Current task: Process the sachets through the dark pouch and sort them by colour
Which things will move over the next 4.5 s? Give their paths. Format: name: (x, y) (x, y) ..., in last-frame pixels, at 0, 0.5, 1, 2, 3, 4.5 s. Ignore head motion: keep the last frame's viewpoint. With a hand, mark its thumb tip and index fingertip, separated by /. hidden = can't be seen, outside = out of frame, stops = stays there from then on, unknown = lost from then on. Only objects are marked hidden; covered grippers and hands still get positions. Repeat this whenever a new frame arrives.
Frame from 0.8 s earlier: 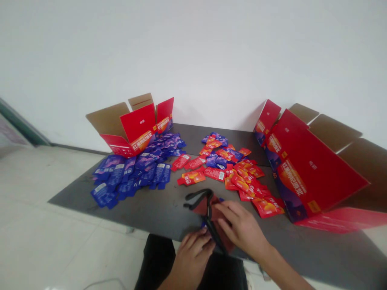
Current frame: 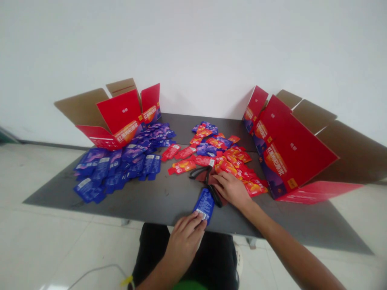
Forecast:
dark brown and black pouch: (212, 183) (211, 186) (205, 194) (197, 212) (205, 196) (212, 186)
blue sachet: (204, 206) (203, 210) (201, 212) (207, 196) (202, 211) (205, 206)
right hand: (215, 186)/(212, 180) (214, 189)/(211, 182) (210, 197)/(206, 188) (205, 210)/(199, 201) (210, 199)/(206, 190) (214, 189)/(212, 183)

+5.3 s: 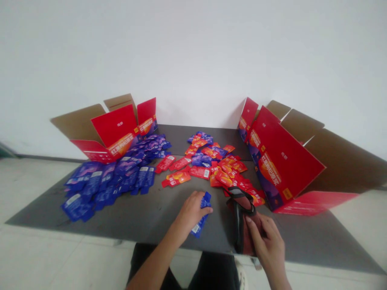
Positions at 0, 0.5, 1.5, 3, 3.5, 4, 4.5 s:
dark brown and black pouch: (243, 219) (240, 219) (206, 215) (206, 197) stops
blue sachet: (202, 213) (205, 223) (202, 231) (203, 220) stops
left hand: (211, 207)/(208, 197) (201, 250)/(207, 237) (199, 258)/(210, 251) (200, 254)/(209, 250) stops
right hand: (250, 221)/(250, 214) (247, 220)/(246, 215) (211, 215)/(206, 205) (210, 200)/(207, 193) (211, 199)/(208, 192) (211, 199)/(208, 192) (212, 202)/(208, 195)

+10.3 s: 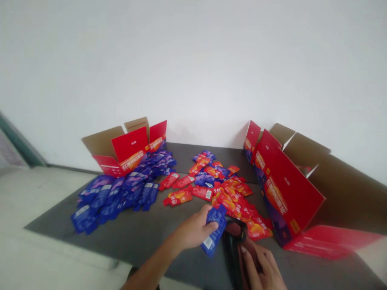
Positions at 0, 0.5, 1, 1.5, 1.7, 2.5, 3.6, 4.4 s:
dark brown and black pouch: (238, 250) (239, 250) (216, 242) (194, 222) (180, 246) (174, 250) (192, 222) (194, 218)
blue sachet: (213, 230) (192, 240) (187, 243) (185, 246) (195, 227) (195, 227) (184, 248) (185, 243)
left hand: (216, 226)/(216, 212) (191, 241)/(188, 215) (184, 289)/(193, 274) (183, 282)/(192, 275) (181, 281)/(191, 277) (182, 279)/(191, 278) (183, 279)/(192, 274) (183, 278)/(193, 271)
right hand: (247, 254)/(244, 244) (247, 252)/(248, 245) (221, 248)/(217, 236) (195, 229)/(191, 220) (190, 242)/(185, 231) (187, 243)/(183, 232) (194, 229)/(191, 219) (197, 222)/(194, 214)

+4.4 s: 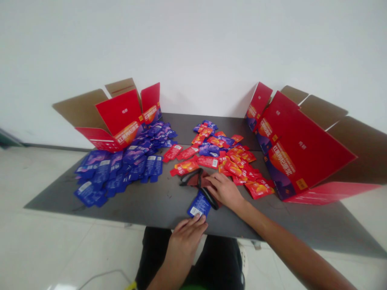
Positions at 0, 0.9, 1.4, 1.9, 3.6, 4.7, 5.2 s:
dark brown and black pouch: (204, 184) (188, 212) (223, 173) (229, 175) hidden hidden hidden
blue sachet: (200, 205) (204, 191) (204, 199) (206, 205) hidden hidden hidden
left hand: (202, 231)/(209, 225) (202, 230)/(206, 230) (209, 213)/(210, 206) (210, 208)/(204, 184) (161, 134)/(158, 130) (204, 127)/(201, 124) (201, 127)/(199, 125)
right hand: (208, 187)/(204, 181) (198, 208)/(193, 200) (230, 177)/(229, 168) (235, 176)/(235, 167) unknown

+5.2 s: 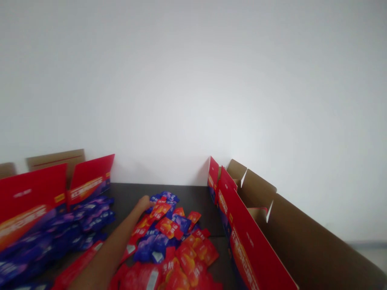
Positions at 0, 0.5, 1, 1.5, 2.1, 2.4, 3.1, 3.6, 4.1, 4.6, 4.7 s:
blue sachet: (152, 201) (146, 207) outside outside outside outside outside outside outside outside outside
left hand: (155, 202)/(153, 199) (143, 200)/(145, 207) outside unknown

